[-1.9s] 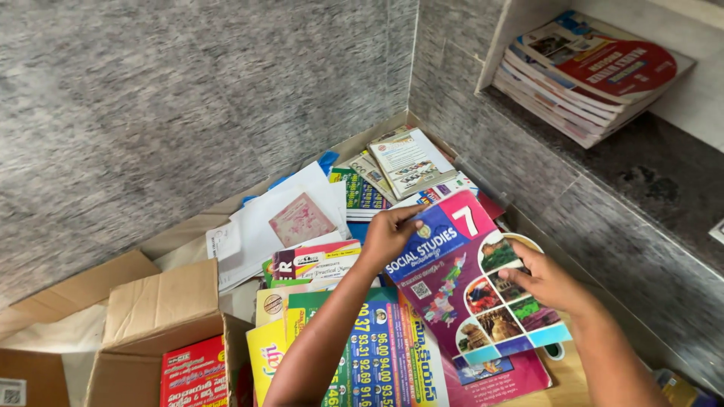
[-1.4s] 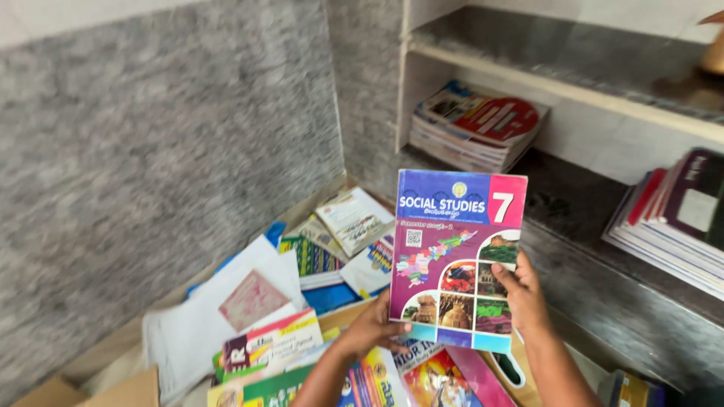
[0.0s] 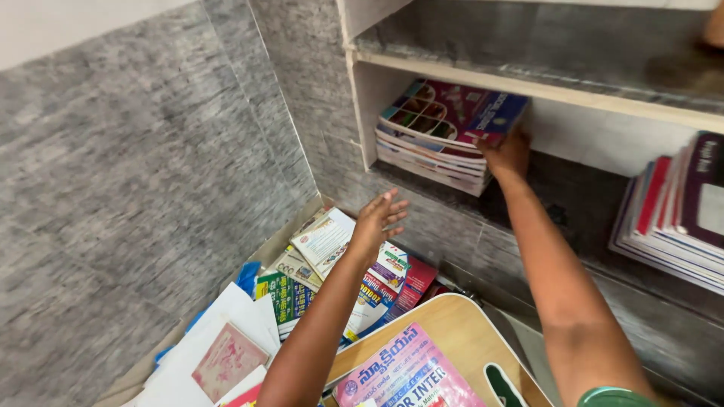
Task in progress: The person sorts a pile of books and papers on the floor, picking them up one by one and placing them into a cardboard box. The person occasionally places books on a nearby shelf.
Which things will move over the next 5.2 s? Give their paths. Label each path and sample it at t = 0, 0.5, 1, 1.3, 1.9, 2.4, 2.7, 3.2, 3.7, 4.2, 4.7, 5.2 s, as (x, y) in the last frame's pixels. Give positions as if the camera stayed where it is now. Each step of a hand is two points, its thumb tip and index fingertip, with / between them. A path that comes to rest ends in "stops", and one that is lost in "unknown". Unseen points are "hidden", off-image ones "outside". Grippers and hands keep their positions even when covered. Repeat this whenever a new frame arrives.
purple Social Studies 7 textbook: (455, 113) (440, 124) (408, 147) stops
white Botany book with green back: (287, 298) (287, 298) (287, 298) (287, 298) (287, 298) (287, 298) (283, 298) (287, 286) (286, 231) (315, 342) (447, 400) (447, 400)
left hand: (386, 195)/(395, 189) (333, 246)/(338, 238) (284, 373)/(286, 365) (305, 383)/(300, 374) (305, 387)/(300, 378) (301, 385)/(298, 376) (302, 384)/(300, 374) (305, 384)/(303, 372) (272, 360)/(272, 339) (218, 371)/(275, 345) (309, 385)/(303, 366) (316, 388)/(303, 369)
right hand: (475, 141)/(506, 121) (466, 154)/(488, 129) (335, 364)/(336, 359) (341, 366)/(335, 361) (350, 366)/(341, 362) (323, 323)/(315, 302) (320, 320)/(319, 300) (321, 299)/(324, 298) (338, 242)/(333, 240) (369, 305)/(362, 303) (500, 366)/(502, 361) (318, 312)/(313, 305)

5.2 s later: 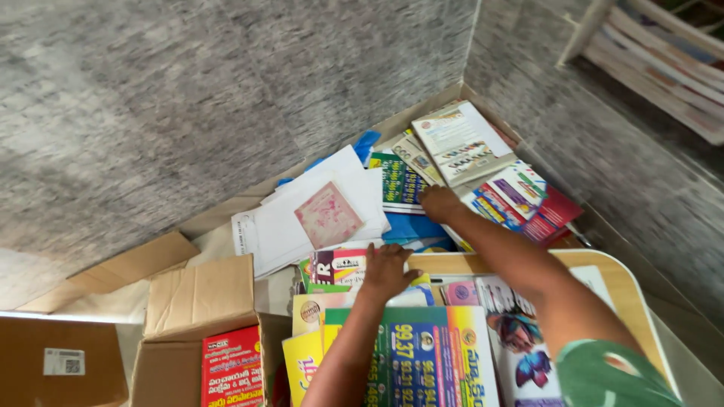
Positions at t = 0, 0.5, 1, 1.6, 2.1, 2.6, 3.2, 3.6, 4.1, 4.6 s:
thick study guide with green back and white front: (402, 183) (396, 172) (529, 79) (517, 371) (472, 277) stops
cream and brown Scorer book: (463, 144) (463, 144) (463, 144) (463, 144) (463, 136) (483, 113) (539, 344) stops
Baby Bullet-Q Zoology book: (518, 206) (518, 206) (518, 206) (518, 206) (518, 206) (518, 206) (518, 206) (491, 210) (511, 136) (454, 344)
folded newspaper: (416, 156) (416, 156) (416, 156) (416, 156) (416, 156) (416, 156) (416, 156) (416, 156) (416, 156) (443, 180)
left hand: (420, 274)/(408, 253) (419, 277)/(409, 255) (419, 274)/(410, 252) (422, 270)/(421, 250) (417, 268)/(416, 250) (413, 268)/(412, 250) (419, 271)/(417, 253) (413, 265)/(410, 246) (407, 256)/(406, 235) (384, 234)/(386, 222)
right hand: (428, 206)/(424, 199) (421, 195)/(419, 185) (558, 108)/(569, 95) (523, 364)/(500, 326) (464, 187)/(448, 169) (531, 115)/(526, 110) (580, 266)/(584, 240) (503, 214)/(475, 182) (565, 139)/(571, 127) (461, 206)/(452, 184)

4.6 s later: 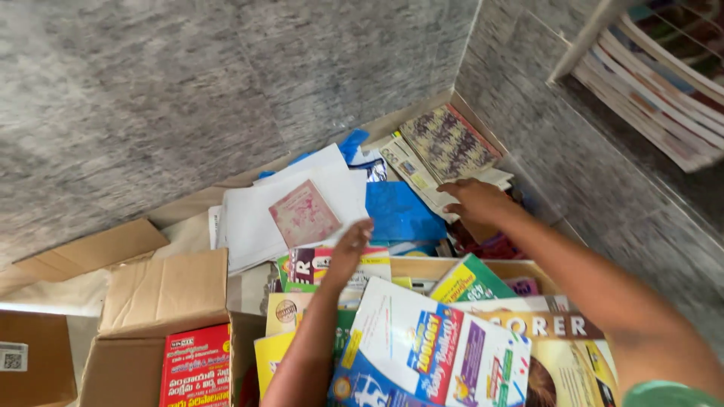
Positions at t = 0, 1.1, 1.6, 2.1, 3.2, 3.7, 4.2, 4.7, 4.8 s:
study guide with green and blue score-list back: hidden (406, 155) (411, 152) (420, 135) (423, 326) (426, 335) stops
small blue book with round emblem: hidden (418, 251) (418, 251) (418, 251) (418, 251) (418, 251) (418, 251) (415, 264) (413, 266)
blue plastic-covered Scorer book: (403, 213) (403, 213) (403, 213) (403, 213) (390, 203) (385, 178) (387, 175) stops
folded newspaper: (432, 183) (460, 182) (477, 197) (461, 149) (431, 154) stops
purple and gold patterned notebook: (450, 142) (450, 142) (450, 142) (466, 131) (448, 133) stops
left hand: (369, 232)/(372, 221) (386, 267)/(385, 248) (388, 269)/(379, 256) (390, 263)/(380, 247) (388, 288)/(398, 293) (377, 265)/(372, 246) (377, 266)/(373, 254) stops
right hand: (447, 212)/(440, 189) (427, 180)/(433, 170) (430, 183)/(430, 169) (441, 144)/(447, 138) (409, 246)/(382, 213) (410, 203)/(397, 199) (408, 200)/(400, 193) (414, 276)/(414, 262) (419, 279)/(408, 262)

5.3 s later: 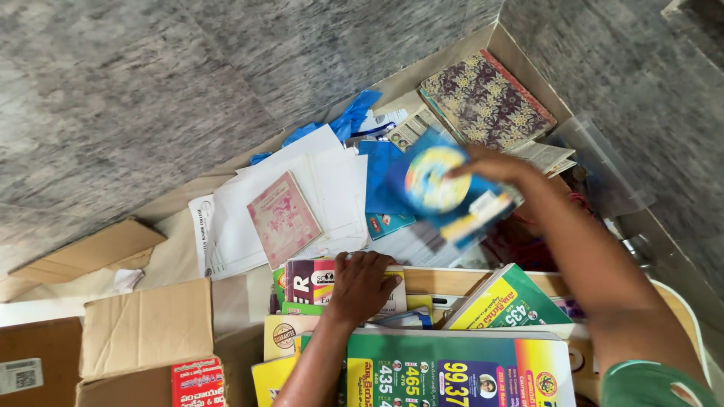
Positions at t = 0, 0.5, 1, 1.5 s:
small blue book with round emblem: (447, 188) (482, 123) stops
blue plastic-covered Scorer book: (387, 181) (396, 176) (414, 168) hidden
left hand: (397, 278)/(390, 264) (397, 276)/(390, 262) (396, 274)/(391, 259) (392, 259)/(396, 239)
right hand: (448, 180)/(442, 160) (429, 204)/(406, 182) (440, 171)/(437, 162) (607, 258)/(610, 244)

